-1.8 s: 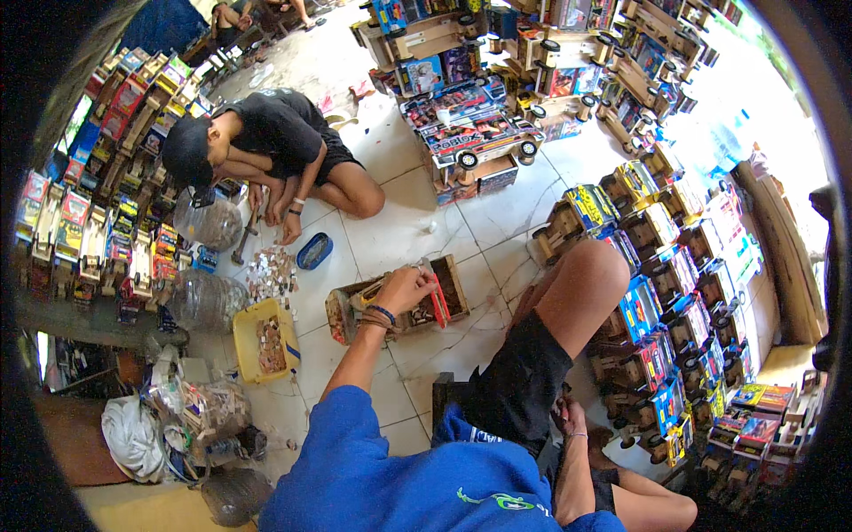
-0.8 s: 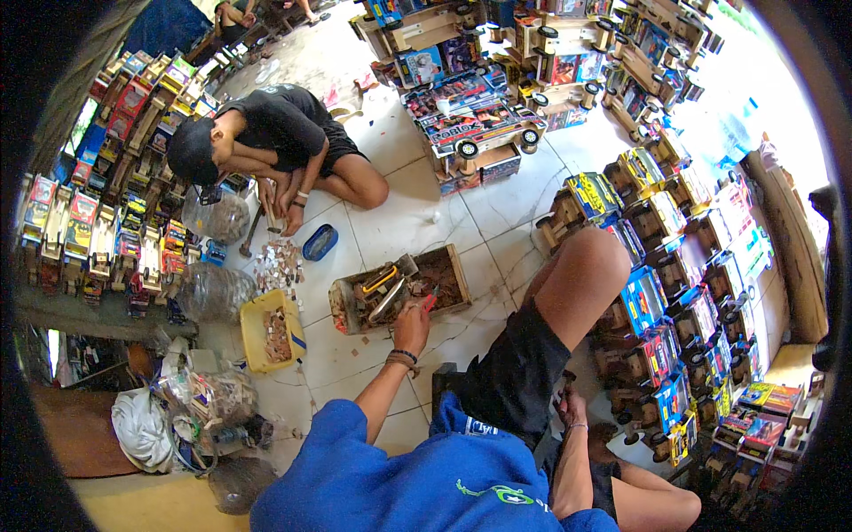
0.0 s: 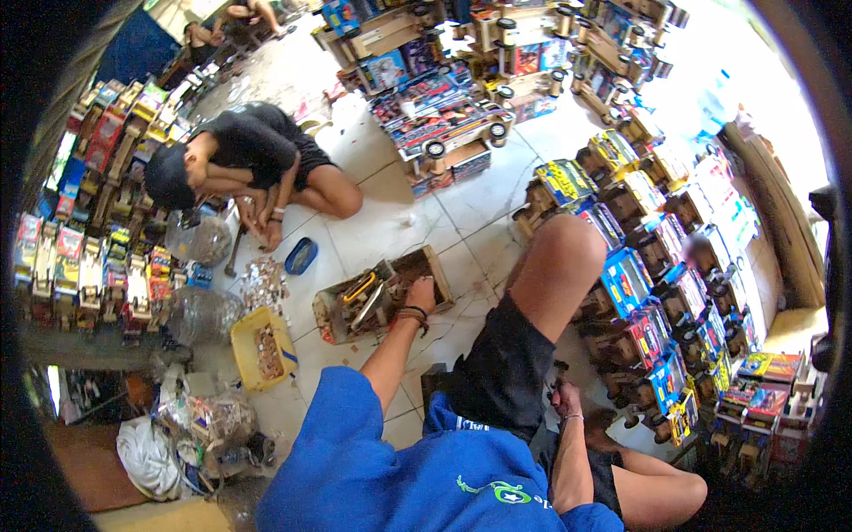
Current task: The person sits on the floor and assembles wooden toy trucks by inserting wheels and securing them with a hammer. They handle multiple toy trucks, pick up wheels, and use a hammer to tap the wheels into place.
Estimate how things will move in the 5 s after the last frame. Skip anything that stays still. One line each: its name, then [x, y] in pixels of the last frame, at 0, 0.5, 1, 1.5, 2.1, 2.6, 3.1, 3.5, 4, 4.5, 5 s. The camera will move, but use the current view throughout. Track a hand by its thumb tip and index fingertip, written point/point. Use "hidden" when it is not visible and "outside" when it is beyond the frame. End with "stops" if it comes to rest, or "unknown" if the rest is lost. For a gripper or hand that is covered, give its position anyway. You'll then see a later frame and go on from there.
wooden-handled hammer: [559, 382] [571, 400] [679, 425] [651, 338] [639, 227] [621, 167] [613, 181] [613, 208] [595, 199] [587, 189] [580, 181]
small wooden mirror piece: hidden hidden hidden hidden hidden [608, 150] [573, 141] [560, 153] stops
left hand: [428, 296]/[430, 289] [434, 300]/[430, 293] [432, 286]/[426, 281] [437, 263]/[431, 262] [575, 155]/[572, 151] [588, 179]/[599, 160] [561, 154]/[560, 151] [552, 159]/[552, 160] stops
right hand: [560, 375]/[554, 384] [574, 413]/[574, 409] [683, 464]/[688, 439] [666, 376]/[664, 330] [637, 262]/[633, 248] [607, 167]/[599, 177] [604, 181]/[600, 198] [606, 220]/[605, 221] [597, 223]/[602, 209] [592, 218]/[597, 193] [592, 222]/[593, 184]

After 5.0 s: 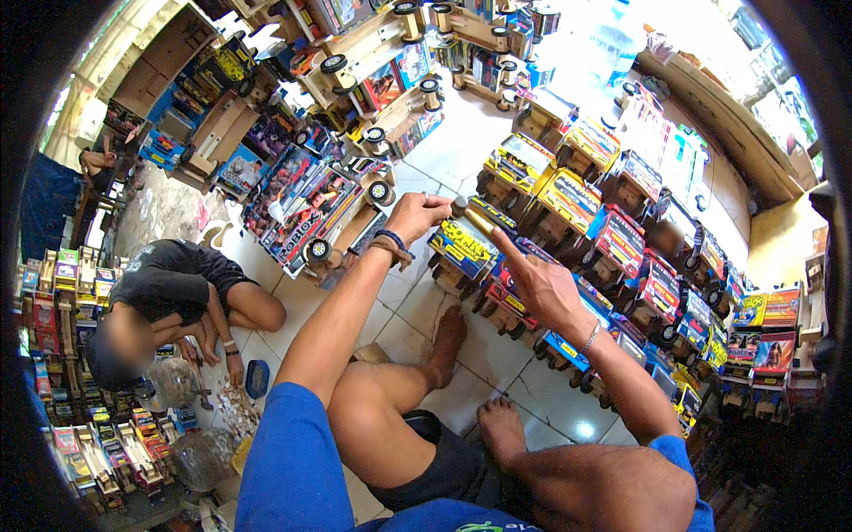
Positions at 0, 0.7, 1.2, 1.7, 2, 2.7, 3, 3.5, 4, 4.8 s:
wooden-handled hammer: [487, 230] [493, 234] [498, 235] [518, 263] [529, 257] [514, 247] [523, 244] [573, 262] [567, 275] [549, 290]
small wooden mirror piece: hidden hidden hidden hidden hidden [428, 250] [434, 227] [503, 253] [509, 254] [511, 258]
left hand: [450, 209]/[452, 208] [454, 210]/[454, 205] [424, 204]/[421, 204] [442, 346]/[439, 344] [428, 335]/[426, 335] [426, 251]/[429, 243] [439, 212]/[440, 220] [507, 252]/[505, 246] stops
right hand: [517, 273]/[504, 229] [520, 275]/[505, 233] [521, 274]/[514, 234] [545, 307]/[538, 267] [548, 301]/[546, 258] [524, 293]/[528, 251] [531, 285]/[535, 246] [572, 299]/[580, 266] [568, 309]/[577, 273] [562, 334]/[560, 296]

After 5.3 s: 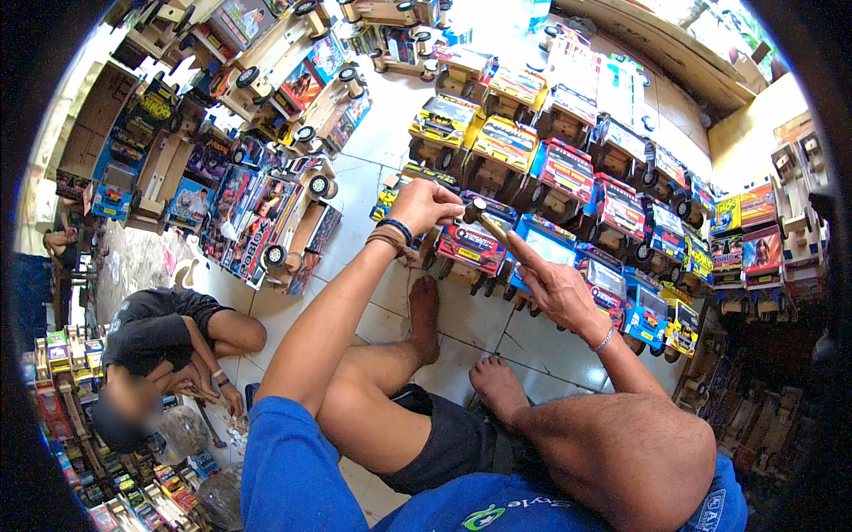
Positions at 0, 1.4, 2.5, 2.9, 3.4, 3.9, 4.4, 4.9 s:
wooden-handled hammer: [499, 233] [501, 233] [492, 245] [469, 273] [476, 269] [475, 271] [490, 211] [573, 166]
small wooden mirror piece: hidden hidden hidden hidden hidden [363, 376] [401, 266] [531, 203]
left hand: [460, 210]/[458, 206] [460, 211]/[458, 207] [389, 182]/[386, 191] [362, 368]/[363, 369] [375, 364]/[371, 355] [355, 375]/[353, 366] [381, 261]/[388, 228] [519, 191]/[525, 178]
right hand: [524, 271]/[516, 230] [530, 271]/[513, 237] [512, 278]/[503, 233] [495, 306]/[477, 270] [499, 308]/[486, 274] [494, 310]/[486, 275] [486, 278]/[478, 244] [557, 209]/[554, 210]

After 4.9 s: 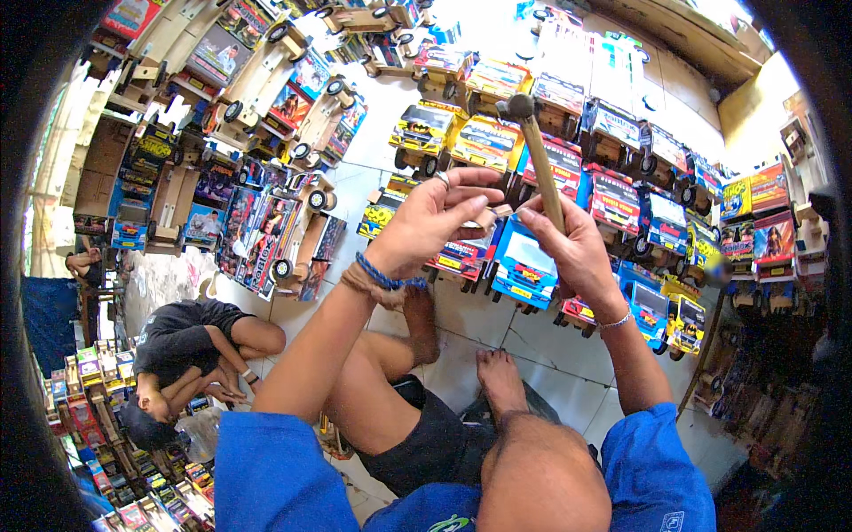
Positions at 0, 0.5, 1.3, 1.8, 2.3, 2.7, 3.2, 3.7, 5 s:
wooden-handled hammer: [542, 168] [543, 211] [565, 269] [566, 280] [562, 290] [555, 281] [552, 276] [549, 285] [620, 294]
small wooden mirror piece: [499, 211] [512, 226] [509, 249] [507, 247] [507, 246] [507, 247] [508, 248] [510, 249] hidden
left hand: [483, 202]/[493, 185] [511, 217]/[509, 232] [508, 247]/[498, 242] [507, 246]/[500, 241] [506, 244]/[499, 241] [507, 245]/[501, 241] [509, 246]/[503, 241] [508, 245]/[503, 240] [587, 267]/[591, 248]
right hand: [525, 215]/[526, 216] [521, 246]/[524, 243] [553, 298]/[556, 285] [555, 311]/[560, 294] [561, 323]/[569, 300] [564, 328]/[571, 285] [568, 327]/[565, 283] [573, 331]/[565, 288] [603, 330]/[627, 301]

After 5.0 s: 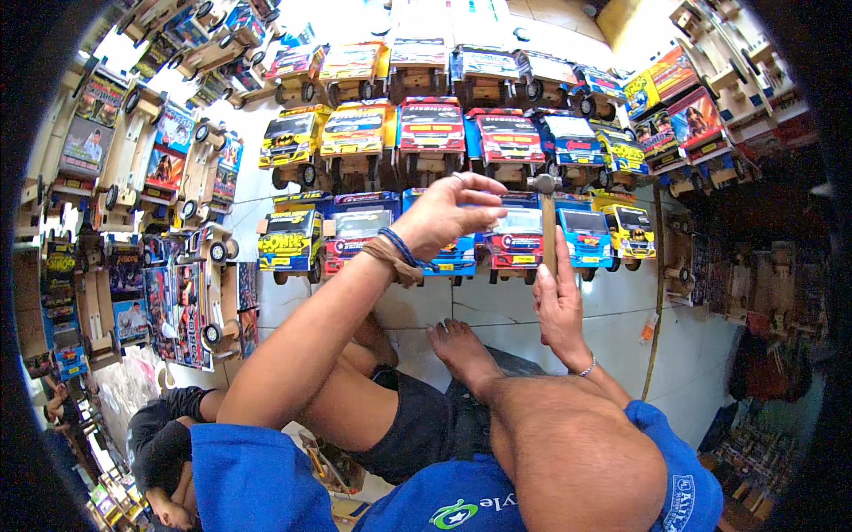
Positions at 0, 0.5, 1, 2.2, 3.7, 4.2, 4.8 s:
wooden-handled hammer: [549, 229] [561, 210] [536, 206] [560, 247] [541, 254] [555, 252] [452, 268]
small wooden mirror piece: hidden [529, 229] [511, 225] [496, 221] [497, 220] [497, 220] hidden
left hand: [500, 214]/[498, 193] [527, 225]/[511, 215] [507, 220]/[500, 210] [500, 216]/[491, 210] [500, 218]/[493, 208] [501, 218]/[493, 208] [352, 201]/[353, 204]
right hand: [544, 272]/[559, 232] [534, 242]/[539, 239] [520, 239]/[521, 239] [546, 276]/[548, 274] [561, 293]/[549, 257] [564, 291]/[560, 259] [462, 297]/[446, 261]

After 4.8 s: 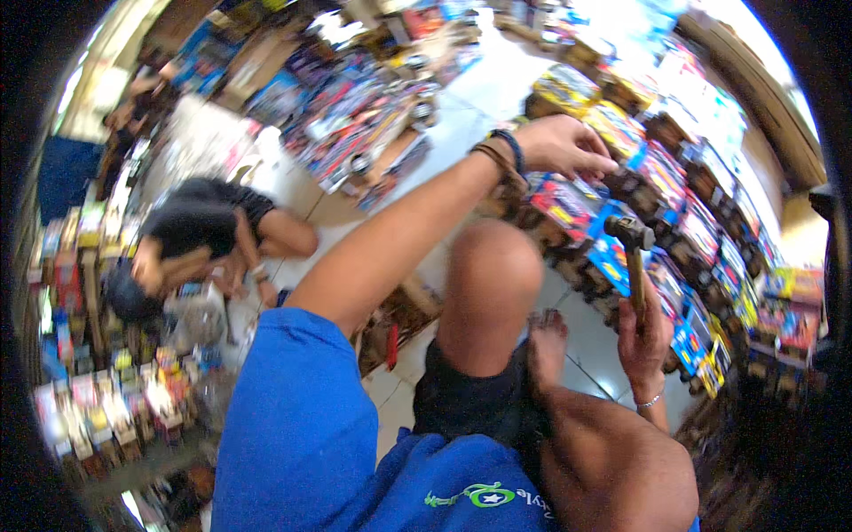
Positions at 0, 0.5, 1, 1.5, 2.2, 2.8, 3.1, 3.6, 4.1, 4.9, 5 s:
wooden-handled hammer: [636, 277] [459, 309] [485, 284] [481, 284] [483, 278] [622, 208] [696, 268] [710, 357] [691, 363] [697, 369] [698, 366]
small wooden mirror piece: hidden hidden hidden hidden [396, 301] [587, 215] [670, 270] [685, 317] stops
small wooden mirror piece: hidden hidden hidden hidden [414, 315] [563, 259] [640, 275] hidden hidden hidden hidden
left hand: [604, 173]/[592, 175] [419, 310]/[419, 305] [430, 306]/[415, 292] [423, 299]/[411, 289] [404, 302]/[407, 300] [591, 234]/[596, 216] [674, 262]/[669, 273] [689, 319]/[680, 308] stops
right hand: [622, 302]/[641, 268] [511, 310]/[473, 277] [522, 302]/[491, 262] [522, 305]/[493, 262] [524, 304]/[501, 265] [598, 255]/[603, 233] [671, 288]/[666, 283] [692, 357]/[689, 354] [673, 368]/[668, 367] [680, 390]/[706, 372] [682, 391]/[710, 369]

